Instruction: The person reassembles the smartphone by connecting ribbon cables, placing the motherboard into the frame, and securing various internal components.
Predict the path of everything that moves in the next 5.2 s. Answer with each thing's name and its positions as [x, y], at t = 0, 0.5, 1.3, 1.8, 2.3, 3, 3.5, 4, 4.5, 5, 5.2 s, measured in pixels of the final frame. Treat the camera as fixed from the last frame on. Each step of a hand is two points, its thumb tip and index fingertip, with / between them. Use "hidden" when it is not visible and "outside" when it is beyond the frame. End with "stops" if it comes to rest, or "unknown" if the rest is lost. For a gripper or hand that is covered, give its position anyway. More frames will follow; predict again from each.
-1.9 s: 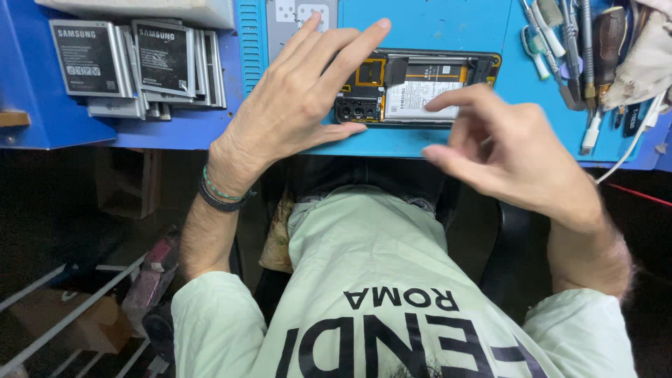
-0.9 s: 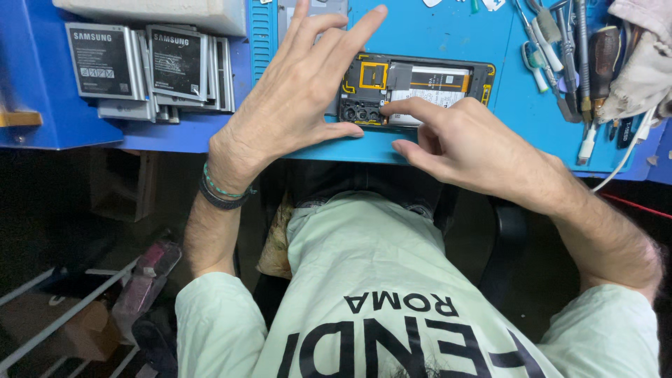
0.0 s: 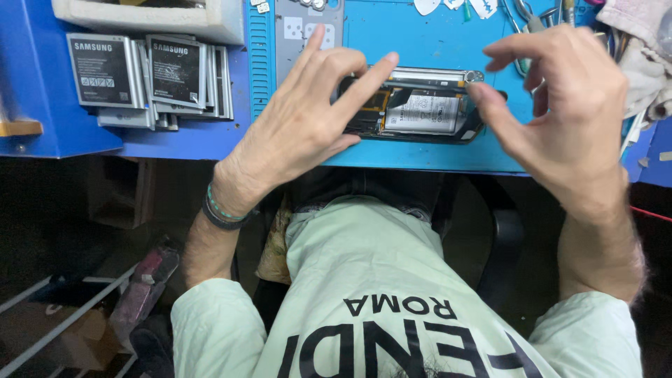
black plastic phone midframe: [418, 107] [415, 166] [284, 46] [284, 38] [285, 45] stops
left hand: [360, 133]/[387, 56] [379, 165]/[385, 168] [303, 82]/[314, 70] [359, 126]/[333, 81] [466, 137]/[467, 74] [465, 137]/[466, 75] [465, 136]/[465, 76] [464, 136]/[465, 76] [456, 137]/[476, 83] [448, 146]/[475, 86] [446, 146]/[474, 86]
right hand: [468, 86]/[492, 60] [483, 193]/[476, 178] [532, 96]/[535, 90] [494, 111]/[497, 108] [485, 98]/[485, 93] [486, 97]/[480, 91] [487, 101]/[480, 95] [487, 99]/[480, 92] [489, 101]/[480, 93] [486, 107]/[478, 95] [486, 110]/[478, 94]

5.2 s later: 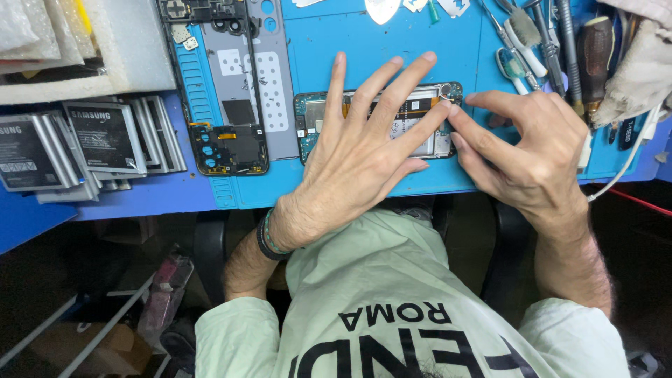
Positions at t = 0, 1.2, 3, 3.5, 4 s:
dark gray precision screwdriver: [549, 54] [549, 54] [552, 23] [576, 92] [568, 105]
left hand: [423, 164]/[443, 103] [432, 162]/[429, 100] [455, 172]/[431, 126] [303, 152]/[259, 115] [244, 105]/[213, 84]
right hand: [460, 129]/[450, 110] [467, 122]/[459, 109] [559, 48]/[566, 27] [587, 89]/[572, 96] [562, 99]/[584, 86]

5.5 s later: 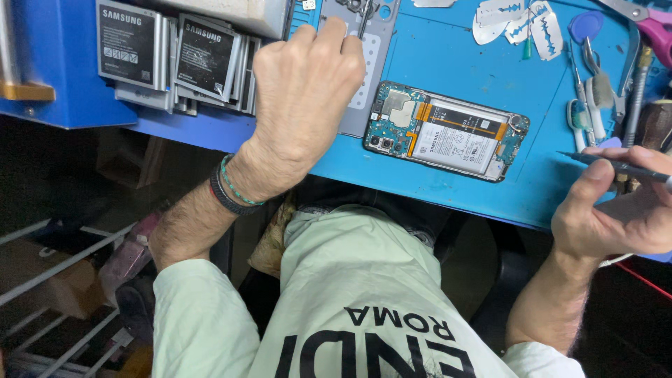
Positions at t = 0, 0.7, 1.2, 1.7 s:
left hand: [331, 61]/[338, 74] [334, 47]/[326, 60] [334, 41]/[320, 52] [334, 48]/[321, 61]

